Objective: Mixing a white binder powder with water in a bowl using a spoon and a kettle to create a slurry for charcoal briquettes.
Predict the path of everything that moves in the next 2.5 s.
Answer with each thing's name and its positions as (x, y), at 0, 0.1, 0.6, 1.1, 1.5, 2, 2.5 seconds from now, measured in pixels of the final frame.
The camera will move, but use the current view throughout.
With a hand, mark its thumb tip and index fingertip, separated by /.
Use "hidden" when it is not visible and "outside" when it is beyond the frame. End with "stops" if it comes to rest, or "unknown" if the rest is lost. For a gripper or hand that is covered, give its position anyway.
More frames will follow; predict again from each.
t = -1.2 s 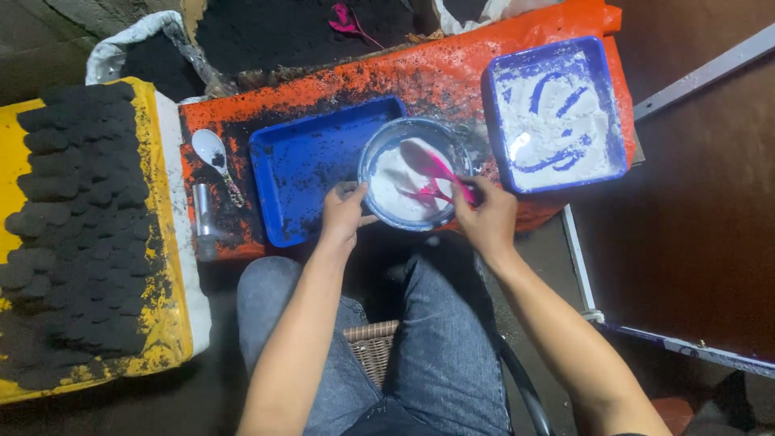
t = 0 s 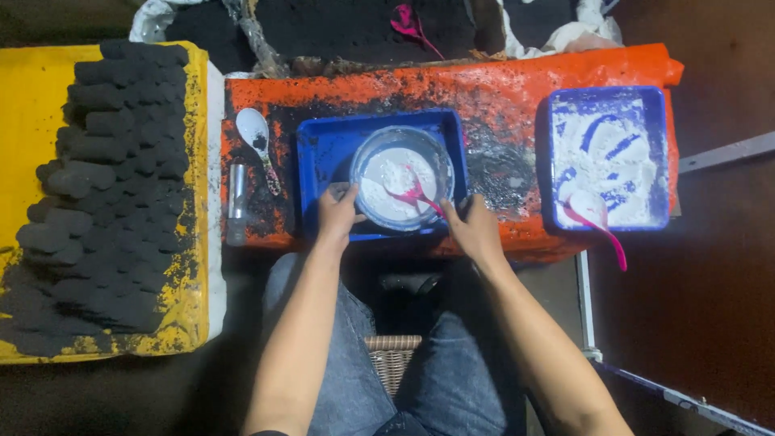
pink stirring spoon: (421, 197) (421, 197) (417, 185) (427, 172) (431, 163) (428, 160) (426, 159)
right hand: (438, 202)/(460, 211) (431, 202)/(451, 210) (426, 188)/(427, 192) (435, 179)/(435, 177) (440, 178)/(441, 176) (432, 183)/(436, 174) (435, 184)/(436, 172)

